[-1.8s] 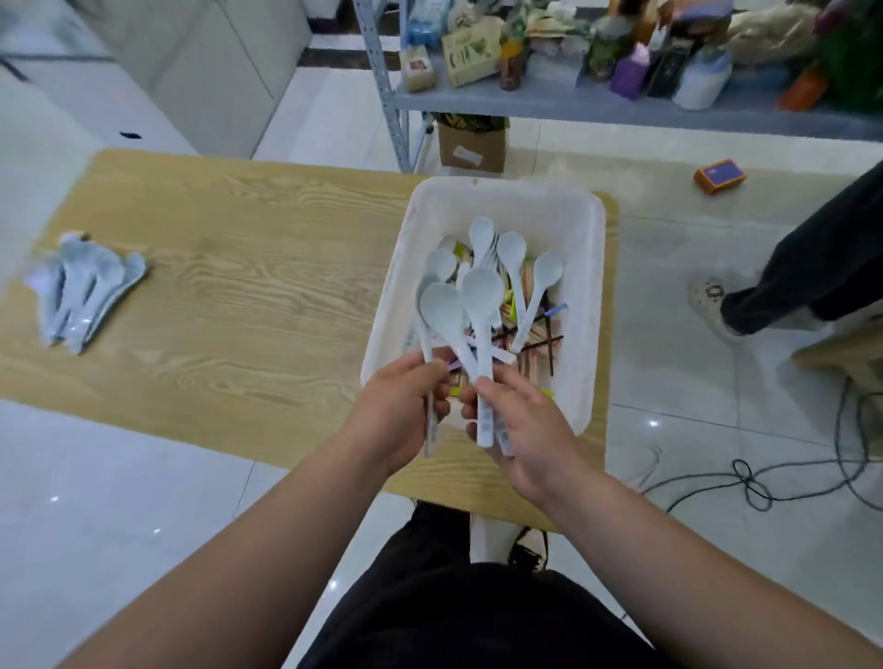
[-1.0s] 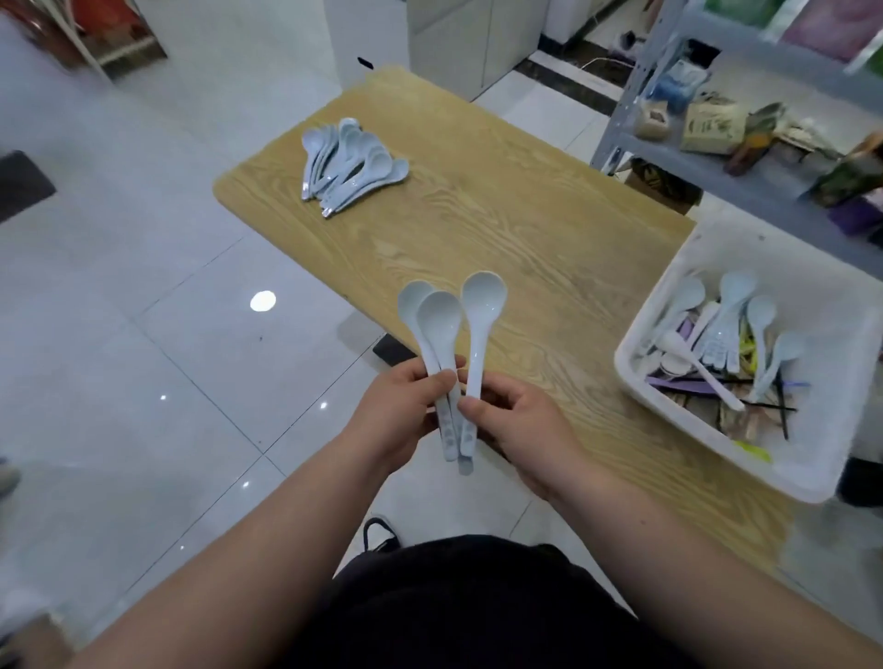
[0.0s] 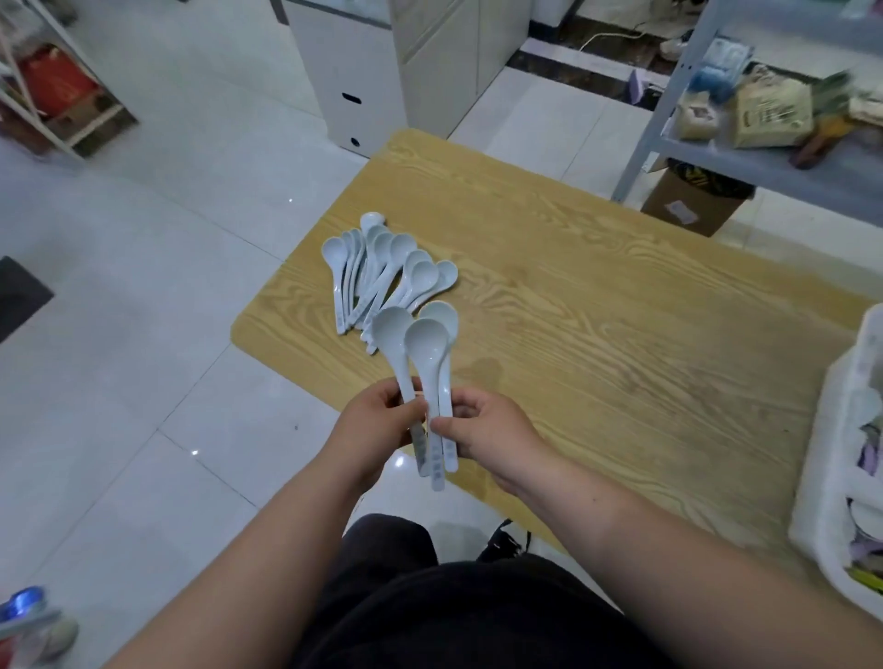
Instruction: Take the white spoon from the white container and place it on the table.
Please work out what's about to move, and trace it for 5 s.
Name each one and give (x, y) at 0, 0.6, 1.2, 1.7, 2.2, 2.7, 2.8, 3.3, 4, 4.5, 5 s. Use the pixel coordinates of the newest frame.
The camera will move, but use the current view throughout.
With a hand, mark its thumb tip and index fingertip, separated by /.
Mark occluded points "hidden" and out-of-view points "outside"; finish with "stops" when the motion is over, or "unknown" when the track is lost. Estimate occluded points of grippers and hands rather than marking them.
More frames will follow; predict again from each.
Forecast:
pale blue soup spoon: (404, 379) (313, 290) (331, 283) stops
pair of pale blue soup spoons: (436, 383) (450, 315) (432, 308) stops
left hand: (424, 403)/(437, 389) (317, 300)/(309, 287) (321, 297)/(324, 276) (316, 306)/(338, 284) (434, 499)/(472, 491) outside outside outside outside outside (869, 472)/(857, 468)
right hand: (433, 422)/(428, 402) (423, 325)/(432, 328) (411, 316)/(426, 308) (393, 332)/(415, 314) (457, 575)/(457, 560) outside outside outside outside outside outside

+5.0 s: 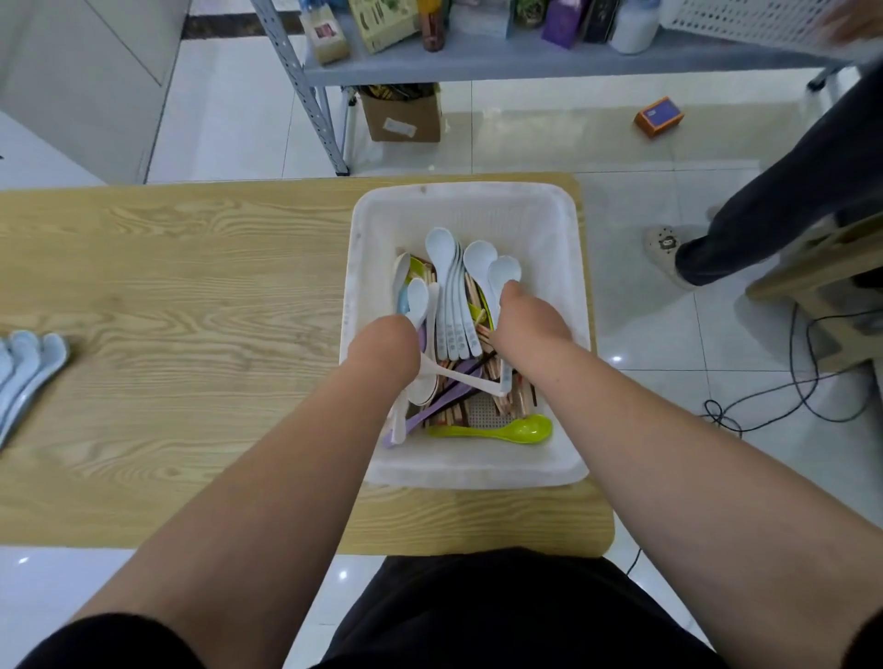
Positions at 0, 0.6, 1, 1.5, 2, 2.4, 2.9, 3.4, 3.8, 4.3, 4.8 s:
pale blue soup spoon: (415, 310) (414, 341) (425, 367) (343, 501) (162, 626) outside outside outside outside outside outside
pair of pale blue soup spoons: (497, 306) (495, 333) (443, 393) (382, 508) (190, 624) outside outside outside (51, 404) (46, 399) (46, 388)
left hand: (403, 352)/(400, 352) (414, 371)/(417, 359) (419, 411)/(419, 395) (360, 550)/(344, 534) outside outside outside outside outside outside outside
right hand: (514, 326)/(510, 304) (487, 352)/(514, 333) (426, 443)/(454, 415) (362, 530)/(395, 511) outside/(184, 633) outside outside outside (24, 413)/(43, 401) (21, 403)/(36, 397) outside

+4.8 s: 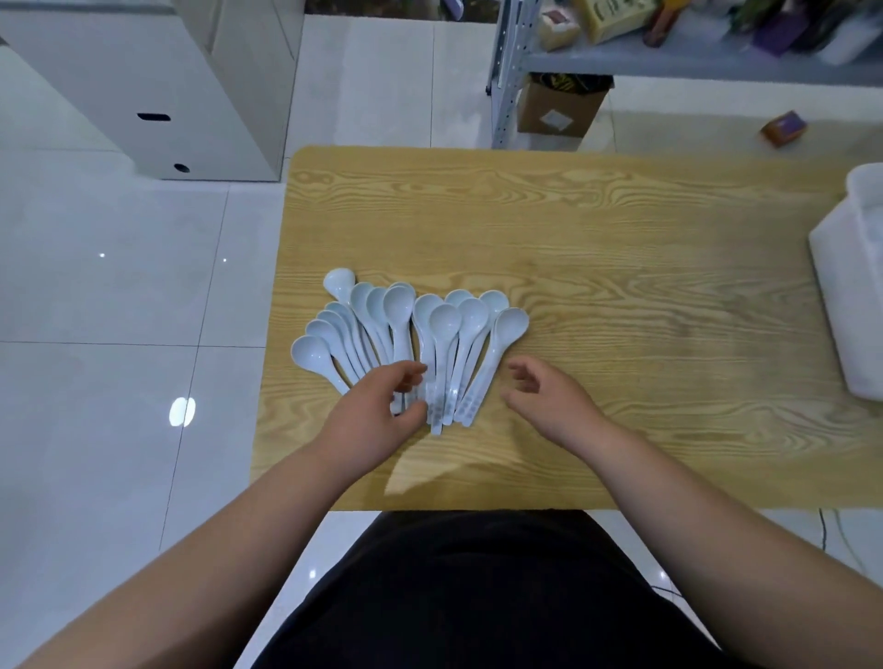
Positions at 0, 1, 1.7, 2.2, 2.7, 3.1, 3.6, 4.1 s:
bunch of pale blue soup spoons: outside outside outside outside outside outside (876, 273) (882, 272)
left hand: (421, 401)/(426, 367) outside outside outside outside outside outside/(876, 259) outside
right hand: (498, 390)/(503, 363) outside outside outside outside outside outside outside

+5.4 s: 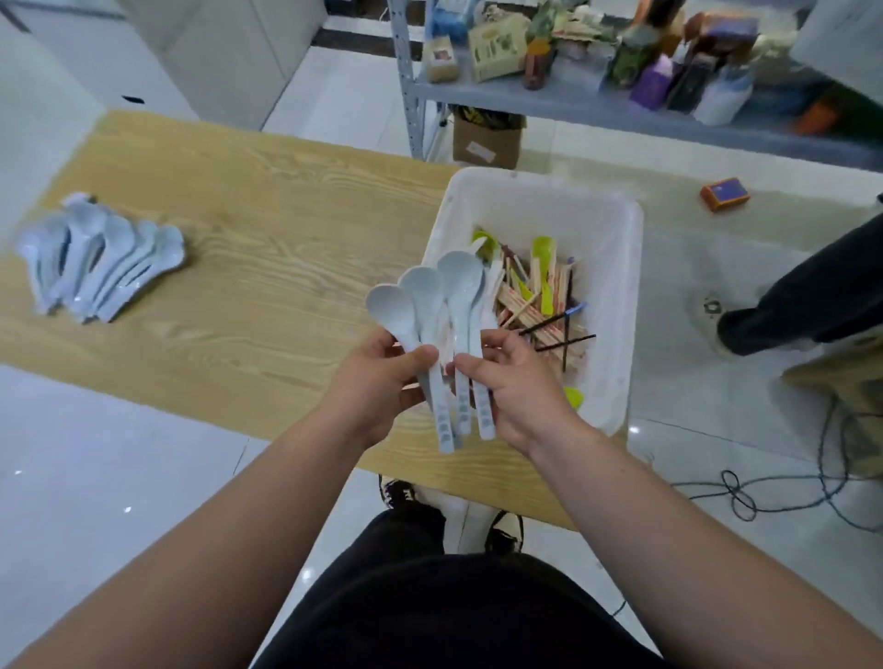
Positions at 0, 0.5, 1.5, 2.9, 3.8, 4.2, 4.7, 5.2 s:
bunch of pale blue soup spoons: (444, 338) (241, 420) (35, 361) (81, 264) (87, 272) stops
left hand: (431, 355)/(433, 335) (221, 439)/(220, 421) (5, 366)/(12, 354) (36, 263)/(34, 236) (7, 293)/(29, 275) outside outside/(36, 426) (216, 418)/(237, 411)
right hand: (454, 361)/(467, 343) (244, 451)/(260, 419) (15, 374)/(33, 346) (87, 269)/(104, 262) (44, 285)/(57, 279) outside (73, 458)/(56, 447) (229, 501)/(217, 488)

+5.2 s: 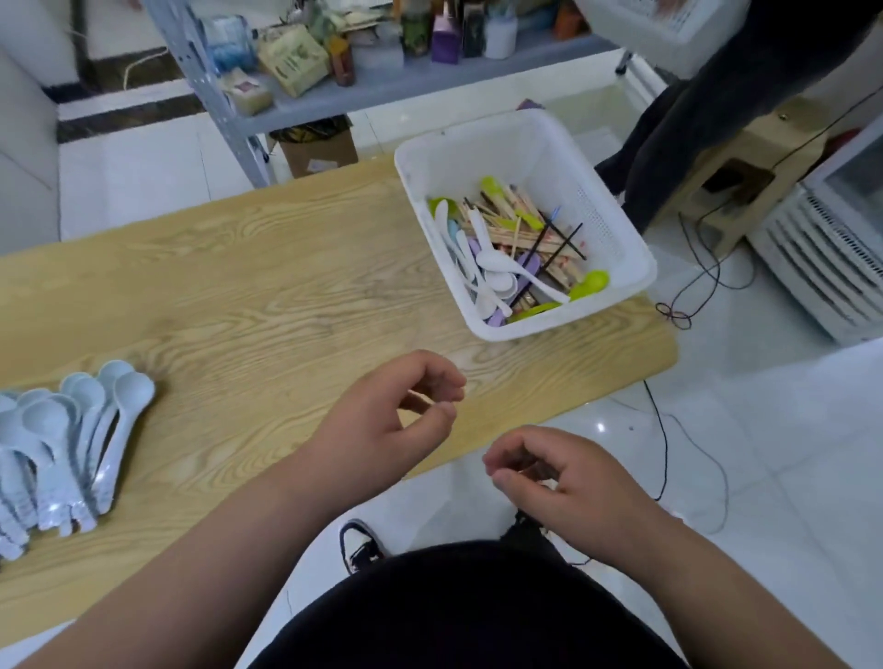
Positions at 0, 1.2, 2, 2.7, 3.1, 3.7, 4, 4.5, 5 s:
small white spoon: (519, 272) (517, 258) (558, 235) (544, 209) (557, 226) (576, 213) (582, 198) (537, 252) (449, 295)
small white spoon: hidden (610, 124) (610, 124) (610, 124) (610, 124) (539, 171) (576, 123) (555, 213) (467, 281)
small white spoon: hidden hidden hidden hidden hidden hidden (572, 186) (532, 243) (442, 287)
left hand: (448, 407)/(464, 388) (513, 272)/(494, 262) (497, 285)/(477, 278) (501, 234)/(504, 236) (503, 222)/(508, 221) (480, 243)/(492, 241) (501, 190)/(500, 183) (525, 255)/(518, 253) (449, 304)/(441, 300)
right hand: (496, 476)/(486, 469) (535, 278)/(532, 264) (572, 251)/(564, 247) (551, 215)/(558, 221) (565, 234)/(562, 241) (586, 225)/(576, 227) (581, 210)/(572, 201) (529, 258)/(515, 255) (464, 316)/(437, 306)

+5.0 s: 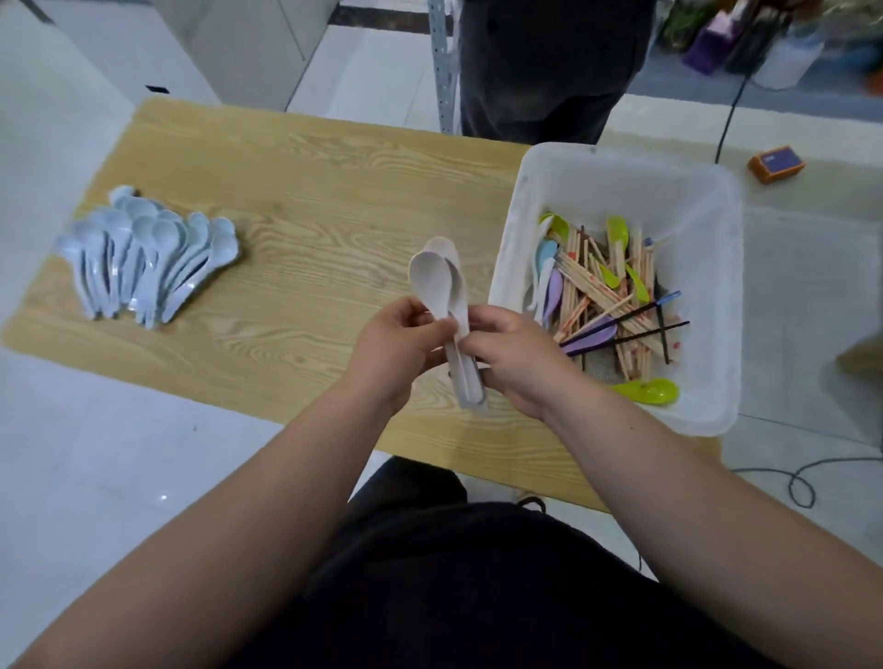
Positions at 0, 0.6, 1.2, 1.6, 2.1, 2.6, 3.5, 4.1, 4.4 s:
small white spoon: (458, 317) (321, 316) (296, 298) (296, 304) (313, 308) stops
small white spoon: (444, 317) (279, 307) (257, 292) (268, 289) (275, 293) stops
small white spoon: (454, 306) (315, 306) (290, 290) (293, 291) stops
left hand: (452, 326)/(451, 317) (305, 328)/(313, 315) (261, 297)/(260, 287) (261, 301)/(271, 285) (233, 324)/(252, 312) (368, 409)/(387, 402) (540, 356)/(561, 347) (526, 342)/(538, 333) (523, 316)/(530, 295)
right hand: (460, 345)/(438, 320) (306, 329)/(302, 314) (292, 296)/(289, 294) (294, 299)/(300, 292) (285, 324)/(285, 323) (400, 451)/(388, 448) (592, 399)/(581, 396) (546, 330)/(532, 314) (552, 331)/(547, 328)

